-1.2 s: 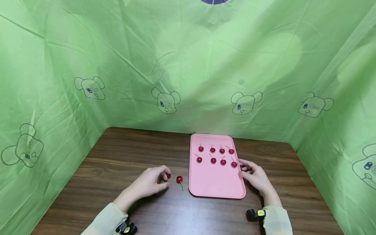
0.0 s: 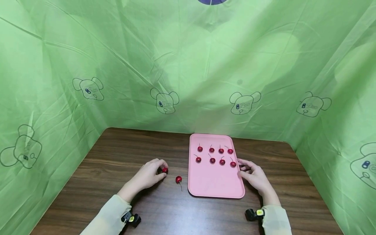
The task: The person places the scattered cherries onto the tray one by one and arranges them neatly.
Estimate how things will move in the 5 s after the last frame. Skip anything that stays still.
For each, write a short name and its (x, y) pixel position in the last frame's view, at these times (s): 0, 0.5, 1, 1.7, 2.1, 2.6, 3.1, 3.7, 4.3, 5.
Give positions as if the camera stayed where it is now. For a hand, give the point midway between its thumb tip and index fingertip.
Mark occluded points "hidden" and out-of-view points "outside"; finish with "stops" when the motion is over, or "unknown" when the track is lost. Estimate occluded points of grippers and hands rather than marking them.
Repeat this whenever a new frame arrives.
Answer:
red cherry with stem: (165, 170) (165, 170) (167, 171) (167, 171) (171, 167) (194, 161) (214, 163) (229, 170) (233, 177) (234, 177)
left hand: (164, 173) (164, 173) (165, 173) (167, 174) (172, 170) (195, 164) (215, 166) (231, 173) (236, 179) (234, 179)

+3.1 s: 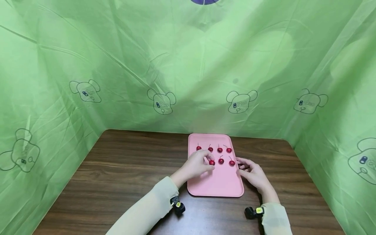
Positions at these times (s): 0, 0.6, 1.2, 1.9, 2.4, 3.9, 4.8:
red cherry with stem: (212, 163) (228, 169) (232, 176) stops
left hand: (214, 166) (230, 172) (234, 178) (233, 178) (224, 175) (176, 169) (179, 180)

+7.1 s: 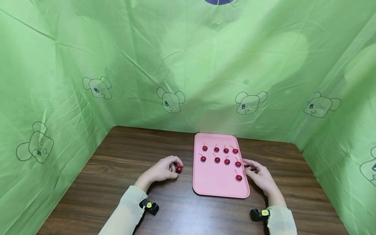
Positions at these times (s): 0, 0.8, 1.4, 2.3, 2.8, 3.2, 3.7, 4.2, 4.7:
red cherry with stem: (179, 170) (179, 169) (183, 161) (197, 157) (211, 163) (218, 173) (225, 172) (229, 175) (228, 176)
left hand: (178, 173) (180, 172) (184, 164) (198, 159) (212, 166) (219, 176) (225, 175) (229, 179) (229, 179)

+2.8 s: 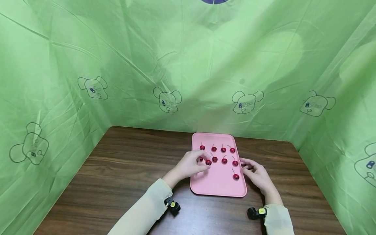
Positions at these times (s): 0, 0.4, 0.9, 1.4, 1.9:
red cherry with stem: (209, 163) (216, 172) (222, 171) (226, 174) (225, 175)
left hand: (209, 165) (216, 175) (223, 175) (227, 178) (226, 178)

